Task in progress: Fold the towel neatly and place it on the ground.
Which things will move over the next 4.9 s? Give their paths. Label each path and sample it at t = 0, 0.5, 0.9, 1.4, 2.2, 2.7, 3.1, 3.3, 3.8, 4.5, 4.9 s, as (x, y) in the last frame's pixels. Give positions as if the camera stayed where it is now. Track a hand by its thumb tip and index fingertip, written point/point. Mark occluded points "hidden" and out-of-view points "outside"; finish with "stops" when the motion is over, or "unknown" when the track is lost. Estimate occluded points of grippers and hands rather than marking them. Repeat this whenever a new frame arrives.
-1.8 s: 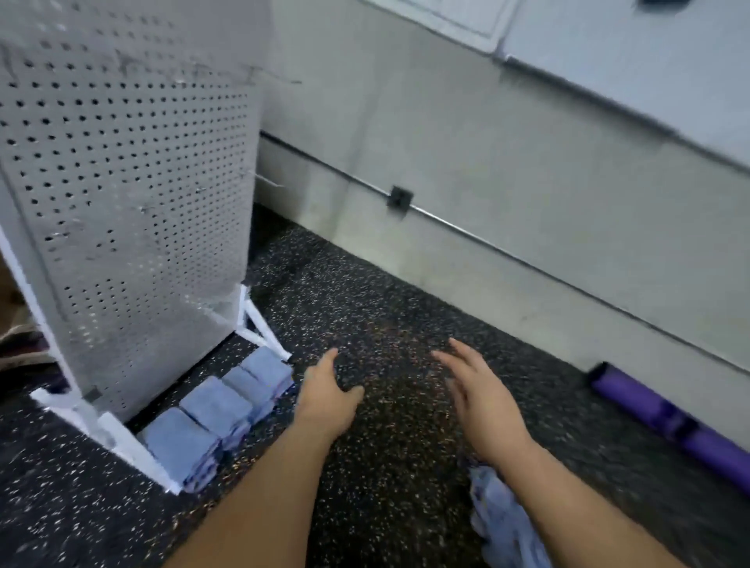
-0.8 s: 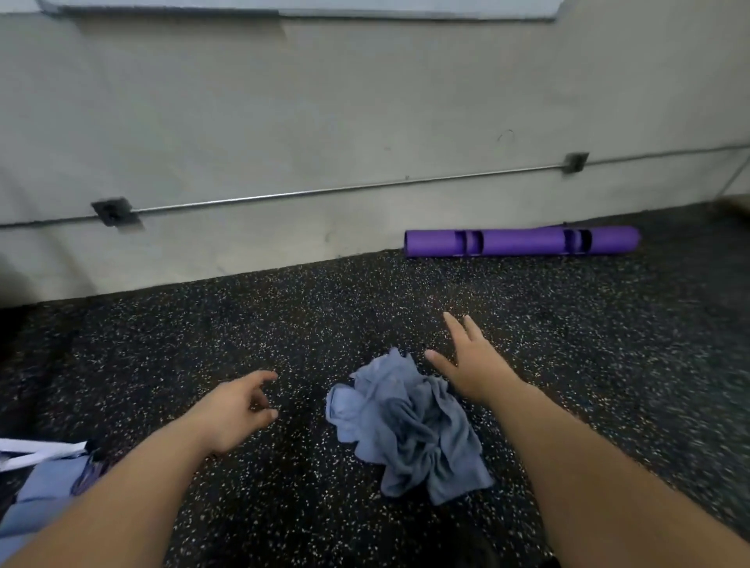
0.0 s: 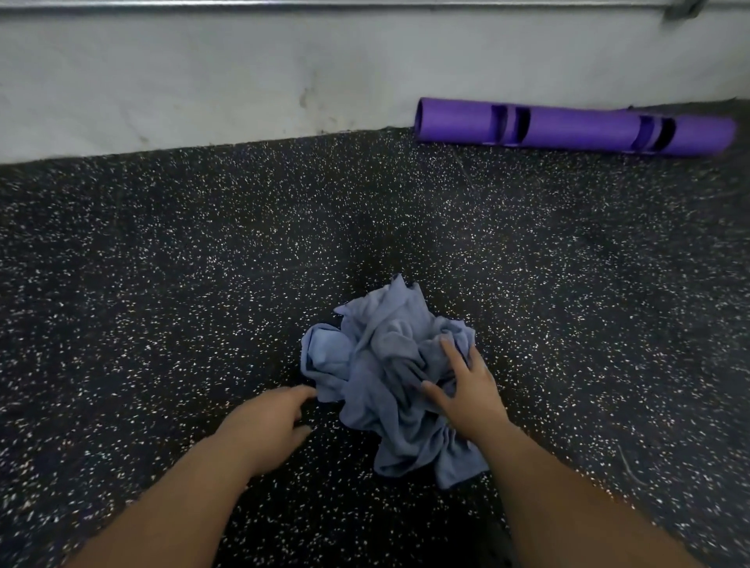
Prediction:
blue towel: (410, 357) (417, 360) (418, 363) (394, 423) (118, 493) (75, 380) (98, 373) (86, 361) (100, 357) (176, 382) (171, 383)
left hand: (311, 421)/(321, 383) (327, 425)/(337, 389) (318, 424)/(332, 374) (349, 532)/(309, 329) unknown
right hand: (423, 382)/(446, 336) (438, 363)/(459, 339) (464, 341)/(471, 321) (428, 394)/(467, 366) unknown

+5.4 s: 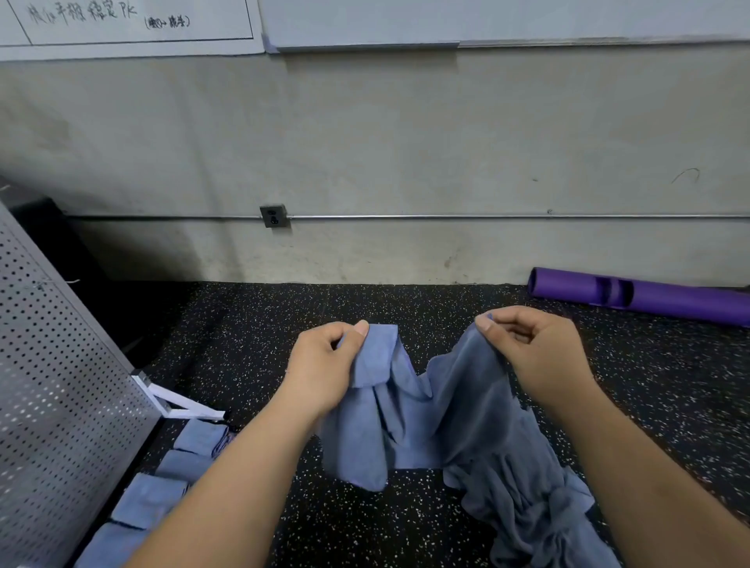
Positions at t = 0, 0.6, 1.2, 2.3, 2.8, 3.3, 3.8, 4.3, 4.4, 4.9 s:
blue towel: (416, 410) (410, 410) (405, 405) (404, 417) (417, 422) (408, 424) (414, 431) (394, 416) (389, 414) (396, 391)
left hand: (364, 323)/(353, 360) (379, 329)/(398, 339) (390, 335)/(394, 333) (391, 344)/(401, 350) (392, 353)/(398, 353) (399, 358)/(404, 356) (406, 353)/(410, 358) (396, 346)/(396, 343) (389, 340)/(393, 337) (366, 317)/(372, 319)
right hand: (482, 325)/(481, 322) (429, 355)/(419, 339) (425, 354)/(422, 338) (433, 350)/(431, 344) (421, 358)/(420, 351) (420, 364)/(420, 351) (416, 367)/(416, 344) (419, 365)/(413, 336) (430, 354)/(429, 332) (424, 383)/(422, 358)

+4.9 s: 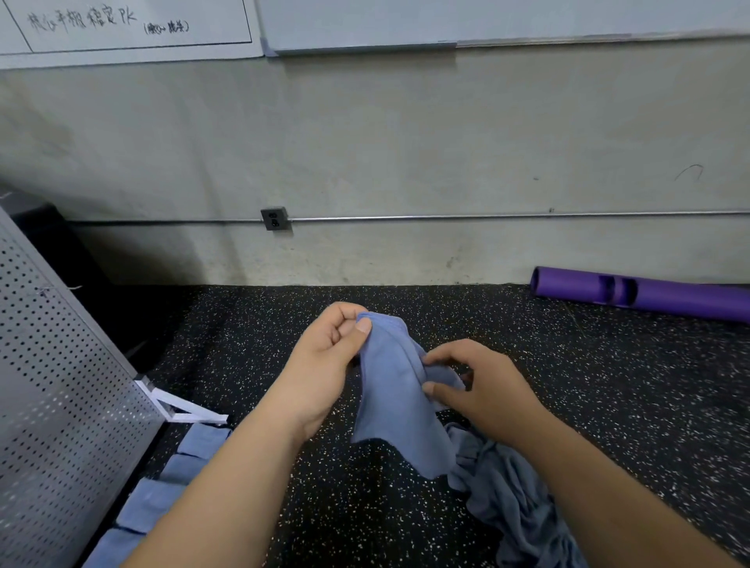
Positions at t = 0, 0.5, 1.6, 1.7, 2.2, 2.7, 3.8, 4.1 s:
blue towel: (398, 395) (375, 393) (405, 364) (416, 364) (424, 383) (423, 363) (437, 397) (425, 368)
left hand: (367, 321)/(373, 322) (342, 311)/(348, 308) (309, 313)/(309, 308) (317, 316)/(317, 312) (323, 317)/(327, 322) (326, 315)/(327, 313) (326, 320)/(328, 323) (320, 312)/(322, 315)
right hand: (426, 386)/(424, 361) (444, 397)/(428, 386) (515, 330)/(521, 318) (524, 326)/(531, 307) (533, 321)/(535, 317) (534, 324)/(538, 309) (508, 334)/(510, 332) (537, 314)/(542, 317)

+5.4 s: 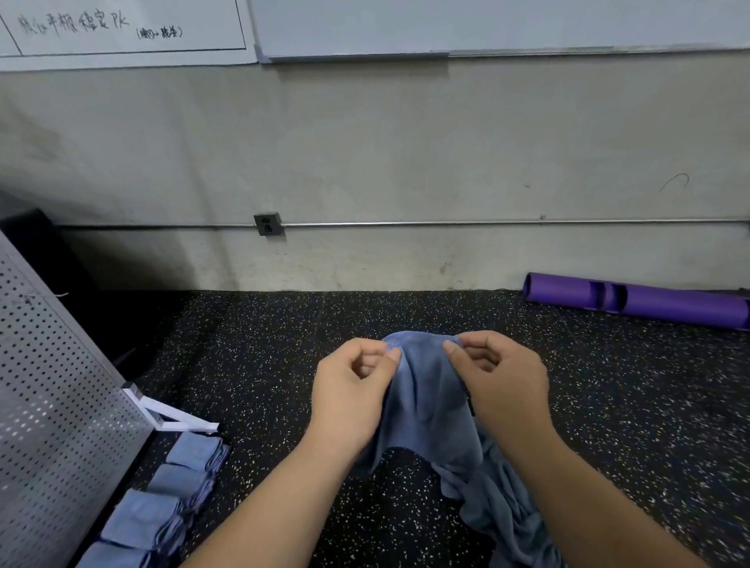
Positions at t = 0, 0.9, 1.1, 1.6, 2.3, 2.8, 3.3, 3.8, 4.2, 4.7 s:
blue towel: (422, 398) (415, 433) (413, 433) (416, 441) (429, 398) (409, 403) (406, 412) (421, 408) (415, 400) (417, 393)
left hand: (391, 354)/(391, 356) (409, 370)/(410, 364) (407, 369)/(412, 364) (401, 371)/(414, 363) (389, 375)/(386, 365) (382, 358)/(379, 354) (387, 364)/(376, 366) (390, 365)/(380, 366) (394, 358)/(379, 361) (377, 349)/(371, 350)
right hand: (449, 348)/(454, 347) (423, 368)/(420, 358) (422, 368)/(421, 360) (414, 381)/(416, 360) (457, 346)/(455, 332) (470, 353)/(467, 347) (462, 358)/(455, 354) (475, 347)/(474, 345) (475, 343)/(471, 339) (472, 338)/(471, 335)

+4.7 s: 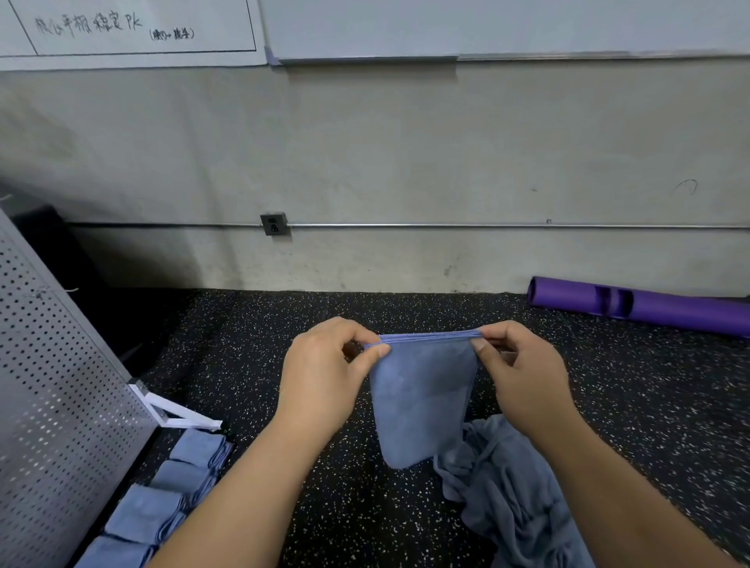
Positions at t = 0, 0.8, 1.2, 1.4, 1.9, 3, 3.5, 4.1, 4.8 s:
blue towel: (422, 394) (440, 441) (411, 422) (407, 390) (399, 365) (437, 422) (425, 431) (399, 398) (417, 412)
left hand: (383, 349)/(377, 349) (421, 387)/(424, 372) (404, 364)/(417, 354) (354, 325)/(360, 312) (293, 324)/(296, 323) (442, 382)/(439, 370) (432, 382)/(433, 374) (397, 362)/(391, 352) (400, 369)/(387, 365)
right hand: (478, 340)/(477, 336) (432, 383)/(429, 373) (427, 424)/(429, 409) (447, 416)/(465, 415) (491, 360)/(488, 343) (446, 377)/(462, 358) (436, 388)/(449, 373) (465, 380)/(470, 361) (476, 375)/(482, 365)

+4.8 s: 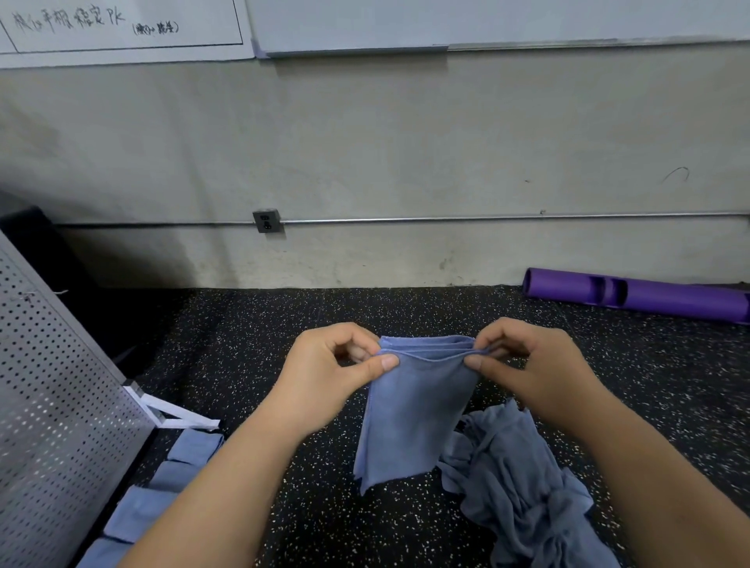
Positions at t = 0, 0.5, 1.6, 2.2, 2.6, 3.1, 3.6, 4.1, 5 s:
blue towel: (412, 405) (420, 398) (414, 398) (416, 393) (428, 402) (407, 421) (431, 448) (457, 403) (452, 365)
left hand: (394, 362)/(381, 359) (384, 352)/(386, 348) (383, 356)/(373, 356) (387, 358)/(393, 352) (390, 365)/(385, 362) (409, 383)/(407, 375) (428, 401)/(419, 374) (407, 413)/(409, 392) (356, 366)/(350, 367)
right hand: (471, 366)/(477, 357) (476, 361)/(486, 351) (467, 373)/(476, 368) (476, 364)/(469, 358) (479, 358)/(467, 340) (465, 388)/(442, 359) (437, 398)/(432, 386) (471, 346)/(466, 336) (544, 318)/(536, 301)

